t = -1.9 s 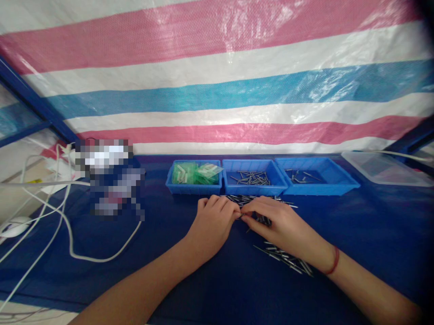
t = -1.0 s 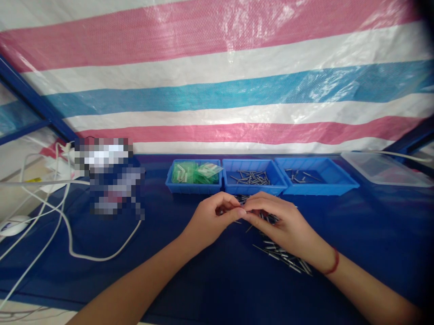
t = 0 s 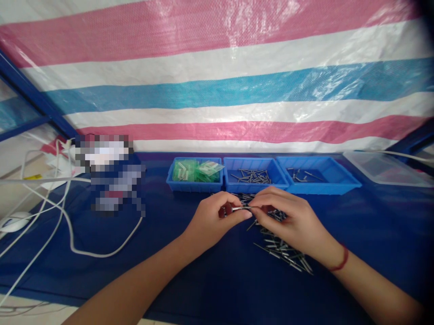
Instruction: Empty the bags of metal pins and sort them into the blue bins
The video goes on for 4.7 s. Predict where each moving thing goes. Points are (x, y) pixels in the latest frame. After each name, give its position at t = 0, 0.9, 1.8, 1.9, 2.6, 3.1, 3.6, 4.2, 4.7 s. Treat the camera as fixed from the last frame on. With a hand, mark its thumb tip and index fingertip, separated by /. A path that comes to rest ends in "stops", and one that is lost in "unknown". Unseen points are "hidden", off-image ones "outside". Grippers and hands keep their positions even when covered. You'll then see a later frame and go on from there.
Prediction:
metal pin: hidden hidden (243, 205) (242, 203) (249, 208) (242, 204) (298, 157) hidden hidden
left hand: (251, 215)/(242, 211) (242, 222)/(246, 219) (243, 206)/(245, 195) (241, 206)/(248, 198) (251, 217)/(250, 214) (245, 209)/(243, 207) (244, 209)/(245, 201) (239, 220)/(240, 216) (239, 218)/(234, 218)
right hand: (256, 211)/(249, 211) (307, 170)/(307, 173) (249, 213)/(245, 216) (251, 209)/(248, 212) (253, 207)/(253, 211) (255, 209)/(253, 212) (305, 166)/(304, 169) (287, 176)/(286, 178) (247, 213)/(245, 220)

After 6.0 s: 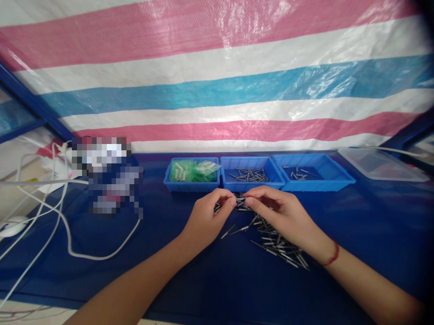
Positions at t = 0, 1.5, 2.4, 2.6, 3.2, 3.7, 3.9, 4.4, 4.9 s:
metal pin: (228, 232) (228, 232) (227, 232) (231, 225) (228, 215) (237, 209) (240, 206) (238, 209) (239, 203)
left hand: (234, 201)/(236, 205) (235, 202)/(237, 201) (238, 243)/(229, 229) (234, 227)/(228, 226) (228, 224)/(222, 219) (238, 212)/(237, 214) (242, 210)/(240, 214) (247, 213)/(246, 218) (241, 208)/(240, 206)
right hand: (247, 202)/(242, 200) (244, 205)/(242, 204) (284, 173)/(286, 163) (263, 193)/(258, 185) (243, 213)/(240, 216) (242, 211)/(238, 213) (244, 209)/(241, 210) (244, 210)/(245, 211) (247, 209)/(245, 209)

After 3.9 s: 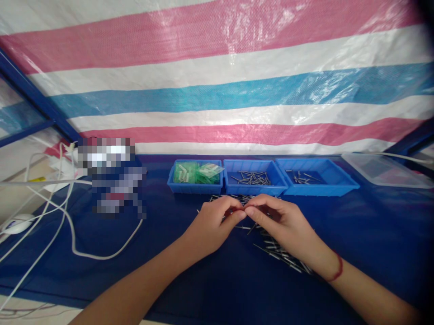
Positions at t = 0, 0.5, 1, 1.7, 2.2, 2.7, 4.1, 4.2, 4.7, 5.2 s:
metal pin: hidden hidden (242, 227) (242, 227) (240, 222) (244, 215) (242, 206) (243, 202) hidden hidden
left hand: (246, 212)/(244, 216) (251, 215)/(250, 220) (245, 210)/(244, 208) (236, 219)/(234, 217) (236, 216)/(230, 217) (239, 214)/(235, 215) (245, 210)/(244, 209) (244, 210)/(244, 204) (251, 243)/(245, 233) (238, 217)/(236, 220)
right hand: (248, 212)/(245, 212) (248, 212)/(249, 213) (251, 211)/(249, 212) (301, 170)/(301, 169) (264, 198)/(261, 200) (252, 211)/(249, 211) (252, 211)/(247, 212) (256, 207)/(252, 209) (303, 171)/(305, 175) (253, 212)/(252, 213)

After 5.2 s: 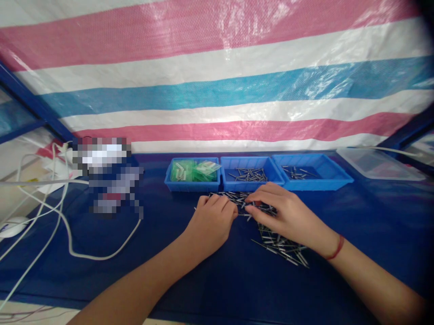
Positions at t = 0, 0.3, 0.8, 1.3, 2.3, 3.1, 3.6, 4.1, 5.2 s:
pile of metal pins: (273, 235) (273, 235) (273, 235) (273, 235) (267, 220) (253, 215) (255, 221) (261, 218) (249, 213)
metal pin: (243, 215) (239, 206) (242, 206) (243, 199) hidden hidden hidden hidden hidden
left hand: (235, 214)/(233, 217) (234, 203)/(237, 205) (240, 205)/(241, 204) (237, 201)/(237, 201) (215, 236)/(209, 197) (248, 236)/(235, 201) (257, 236)/(241, 216) (248, 217)/(241, 198) (233, 197)/(233, 188)
right hand: (250, 208)/(249, 209) (246, 211)/(235, 209) (243, 211)/(235, 214) (249, 205)/(244, 203) (297, 256)/(289, 208) (272, 217)/(263, 216) (246, 202)/(248, 210) (247, 196)/(241, 197) (248, 196)/(247, 203)

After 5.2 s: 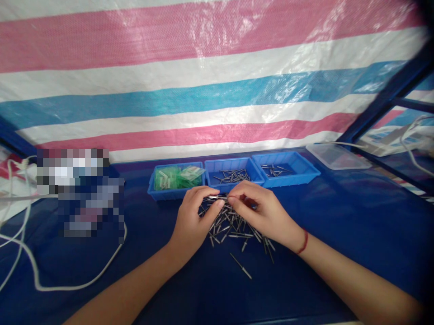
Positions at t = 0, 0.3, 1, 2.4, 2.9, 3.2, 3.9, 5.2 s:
metal pin: (218, 197) (268, 156) hidden hidden hidden hidden hidden hidden
metal pin: hidden hidden (226, 211) (230, 194) hidden hidden hidden hidden
metal pin: (185, 219) (185, 219) hidden hidden (188, 219) (194, 221) (224, 211) (251, 166)
left hand: (218, 202)/(218, 193) (237, 235)/(242, 230) (224, 213)/(227, 216) (220, 208)/(221, 203) (192, 223)/(195, 214) (190, 218)/(189, 224) (226, 216)/(226, 215) (208, 206)/(210, 202)
right hand: (232, 200)/(231, 207) (278, 161)/(277, 167) (228, 218)/(231, 224) (237, 193)/(238, 200) (268, 164)/(268, 167) (239, 199)/(236, 201) (227, 215)/(227, 217) (260, 174)/(257, 177)

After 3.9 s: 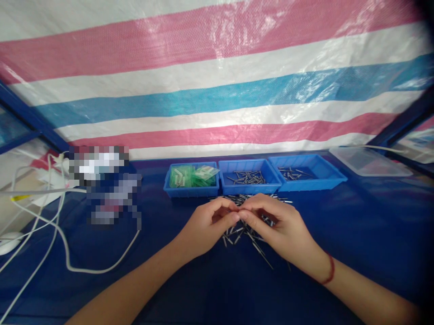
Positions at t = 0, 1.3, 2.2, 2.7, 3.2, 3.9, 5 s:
metal pin: (239, 210) (270, 166) hidden hidden hidden hidden hidden
metal pin: hidden hidden (264, 259) (260, 239) (252, 225) (239, 205) (283, 158)
left hand: (242, 215)/(240, 215) (223, 205)/(224, 201) (257, 251)/(258, 251) (253, 241)/(250, 242) (230, 211)/(234, 205) (239, 213)/(240, 213) (230, 213)/(236, 207)
right hand: (242, 215)/(242, 217) (278, 175)/(275, 178) (266, 184)/(262, 180) (260, 191)/(256, 185) (255, 196)/(250, 191) (243, 210)/(243, 211) (293, 165)/(292, 170)

